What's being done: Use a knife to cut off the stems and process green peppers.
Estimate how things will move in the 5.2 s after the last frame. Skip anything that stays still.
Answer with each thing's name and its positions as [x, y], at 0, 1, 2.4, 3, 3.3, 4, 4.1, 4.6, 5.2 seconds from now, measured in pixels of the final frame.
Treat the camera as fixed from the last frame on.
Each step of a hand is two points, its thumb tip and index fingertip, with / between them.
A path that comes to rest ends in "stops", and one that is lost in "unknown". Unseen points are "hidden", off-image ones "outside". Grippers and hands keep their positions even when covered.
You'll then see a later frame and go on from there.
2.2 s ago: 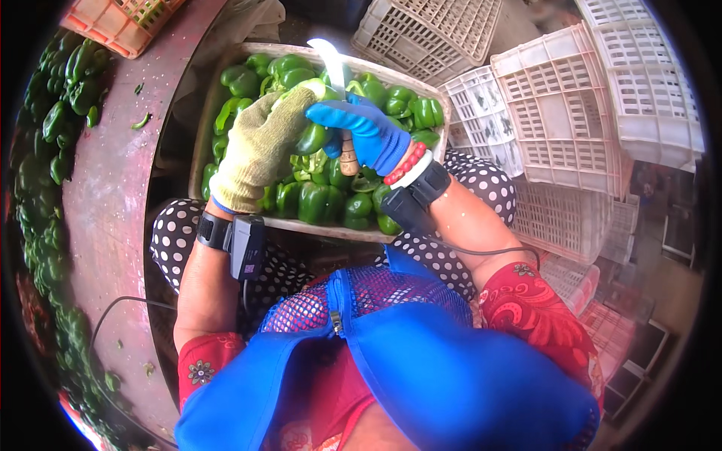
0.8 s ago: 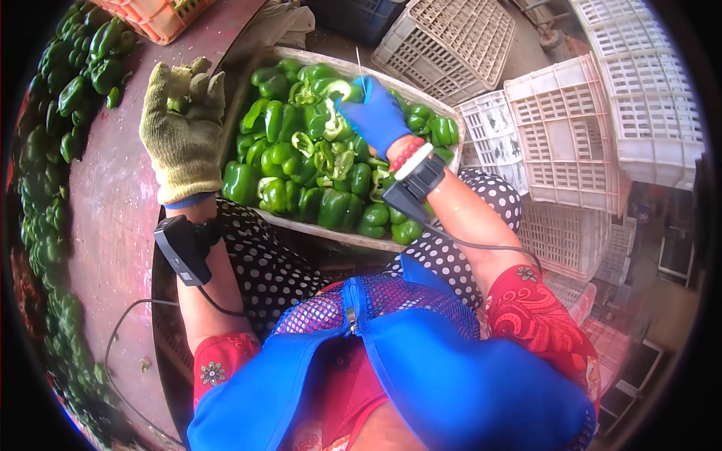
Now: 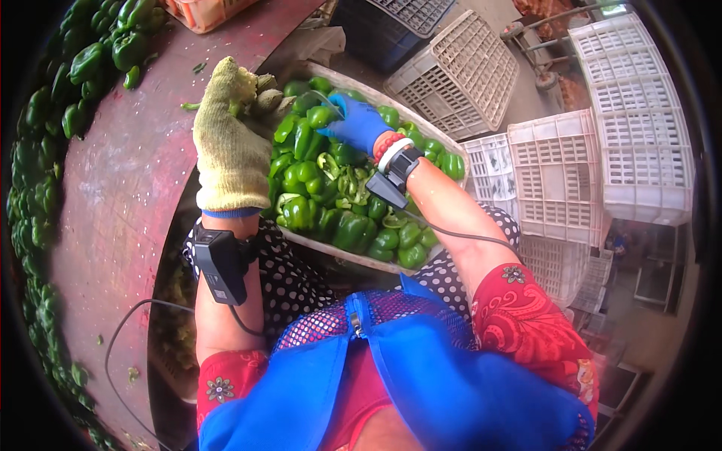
curved knife with wooden handle: [333, 107] [379, 127] [396, 157] [394, 146] [392, 148] [380, 143] [393, 146] [383, 145] [362, 175]
green bell pepper: [130, 51] [130, 51] [130, 51] [130, 51] [130, 51] [105, 71] [139, 49] [211, 84] [354, 153]
left hand: [222, 70]/[245, 78] [344, 102]/[356, 107] [363, 126]/[360, 124] [121, 81]/[110, 92] [153, 75]/[142, 83] [122, 46]/[117, 52] [134, 45]/[130, 46] [190, 85]/[207, 70] [359, 160]/[356, 139]
right hand: [322, 133]/[326, 102] [351, 124]/[349, 105] [377, 152]/[363, 118] [389, 142]/[366, 141] [387, 146]/[365, 147] [384, 145]/[366, 147] [383, 145]/[367, 148] [362, 164]/[353, 149] [366, 191]/[379, 142]

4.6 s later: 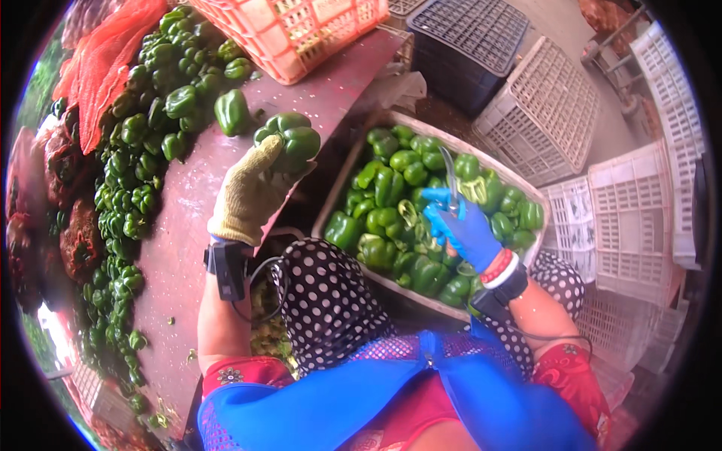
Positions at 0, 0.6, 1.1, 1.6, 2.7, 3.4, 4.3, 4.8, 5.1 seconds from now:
curved knife with wooden handle: [453, 194] [432, 223] [431, 219] [428, 218] [452, 213] [472, 212] [455, 214] [453, 212] [452, 207]
green bell pepper: [289, 142] [423, 207] [424, 208] [420, 209] [441, 222] [439, 216] [424, 221] [429, 216] [432, 213]
left hand: [271, 143]/[286, 127] [423, 212]/[424, 190] [425, 217]/[414, 193] [426, 216]/[408, 196] [425, 221]/[432, 203] [444, 223]/[425, 212] [415, 213]/[420, 209] [416, 212]/[419, 209] [424, 212]/[424, 217]
right hand: [432, 212]/[426, 197] [435, 239]/[450, 191] [427, 237]/[440, 191] [428, 241]/[440, 196] [451, 207]/[418, 218] [448, 224]/[440, 194] [428, 238]/[418, 200] [427, 236]/[420, 206] [425, 232]/[420, 201]

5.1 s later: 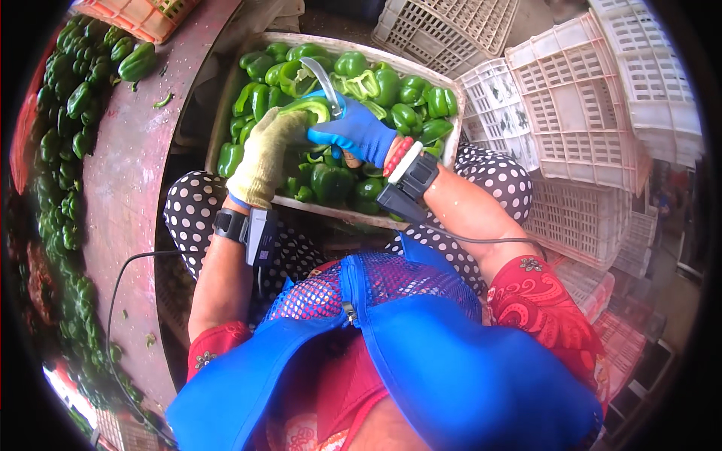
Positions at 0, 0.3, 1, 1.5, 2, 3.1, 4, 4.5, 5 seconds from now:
curved knife with wooden handle: [335, 105] [308, 114] [338, 108] [344, 113] [342, 102] [416, 86] [419, 108] [404, 117] [370, 108]
green bell pepper: [307, 114] [297, 118] [316, 111] [320, 117] [322, 117] [386, 92] [407, 115] [398, 117] hidden
left hand: [296, 114]/[304, 121] [301, 119]/[299, 124] [324, 129]/[304, 123] [321, 129]/[302, 124] [325, 142]/[298, 147] [258, 84]/[295, 84] [275, 100]/[299, 105] [292, 111]/[316, 109] [333, 146]/[346, 147]
right hand: [307, 136]/[301, 109] [297, 137]/[302, 96] [316, 133]/[317, 88] [322, 140]/[319, 97] [319, 140]/[303, 116] [395, 86]/[375, 98] [405, 124]/[419, 101] [398, 134]/[409, 110] [348, 123]/[344, 119]

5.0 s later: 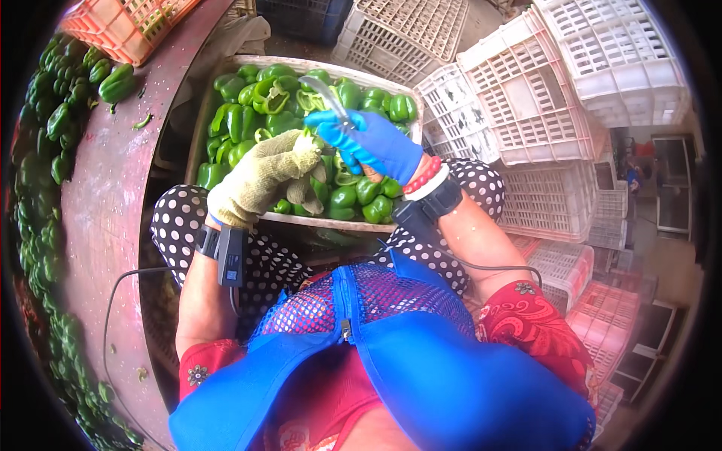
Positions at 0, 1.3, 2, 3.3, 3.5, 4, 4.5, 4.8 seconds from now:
curved knife with wooden handle: [342, 117] [343, 101] [301, 107] [282, 148] [276, 148] [282, 150] [299, 156] [317, 129]
green bell pepper: [117, 83] [112, 78] [204, 110] [272, 130] [270, 131] [276, 133] [248, 125] [291, 147]
left hand: [314, 149]/[324, 152] [132, 86]/[101, 84] [177, 116]/[208, 101] [282, 148]/[280, 126] [281, 148]/[273, 132] [285, 147]/[275, 133] [256, 144]/[249, 121] [303, 182]/[268, 127]
right hand: [323, 132]/[318, 130] [328, 92]/[314, 96] [274, 119]/[264, 102] [295, 162]/[287, 98] [297, 164]/[290, 105] [297, 161]/[291, 103] [307, 160]/[301, 114] [296, 135]/[284, 131]

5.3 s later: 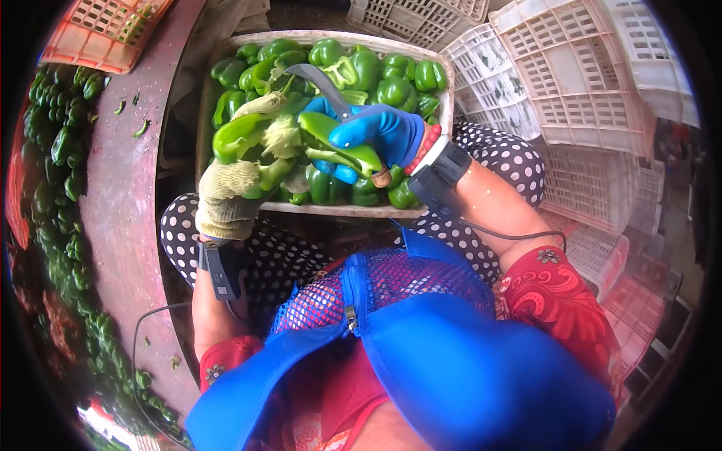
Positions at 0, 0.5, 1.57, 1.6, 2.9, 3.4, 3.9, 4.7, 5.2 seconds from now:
curved knife with wooden handle: [342, 110] [433, 102] [345, 123] [342, 121] [342, 119] [329, 122] [251, 101] [356, 84] [367, 50]
green bell pepper: [271, 144] [244, 123] [317, 137] [318, 137] [300, 130] [283, 139] [245, 100] stops
pepper stem with seed core: hidden hidden hidden hidden [257, 121] [221, 125] [184, 182] [145, 272] [145, 272]
left hand: [256, 167]/[278, 101] [220, 124]/[255, 86] [309, 144]/[298, 110] [313, 148]/[300, 116] [245, 109]/[265, 116] [199, 110]/[219, 116] [112, 254]/[108, 255] [268, 102]/[220, 98] [263, 79]/[230, 77]
right hand: [342, 136]/[304, 132] [419, 111]/[435, 90] [324, 138]/[332, 116] [326, 137]/[334, 115] [314, 135]/[291, 112] [296, 156]/[278, 112] [266, 116]/[242, 92] [342, 104]/[331, 94] [347, 67]/[340, 62]

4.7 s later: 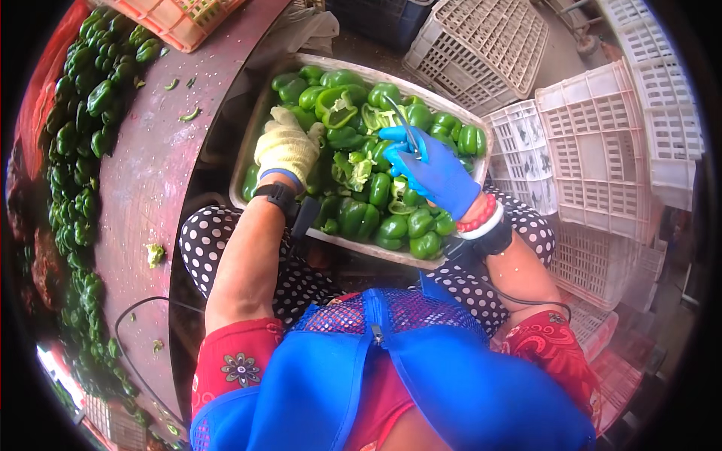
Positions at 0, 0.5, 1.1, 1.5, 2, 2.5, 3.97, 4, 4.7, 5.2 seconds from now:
curved knife with wooden handle: [411, 138] [428, 109] [450, 93] [358, 99] [360, 105] [415, 87] hidden hidden [358, 128] [304, 150]
green bell pepper: [100, 97] [100, 97] [100, 97] [100, 97] [100, 97] [100, 97] [100, 97] [100, 97] [117, 105] [227, 175]
left hand: [319, 128]/[273, 110] [323, 106]/[290, 94] [371, 144]/[374, 110] [340, 143]/[302, 102] [349, 153]/[310, 103] [331, 139]/[297, 92] [139, 210]/[138, 202] [131, 209]/[130, 203] [133, 106]/[113, 93] [251, 193]/[225, 142]
right hand: [396, 154]/[385, 140] [408, 121]/[401, 113] [430, 99]/[426, 94] [348, 119]/[361, 93] [346, 127]/[351, 88] [391, 84]/[390, 78] unknown

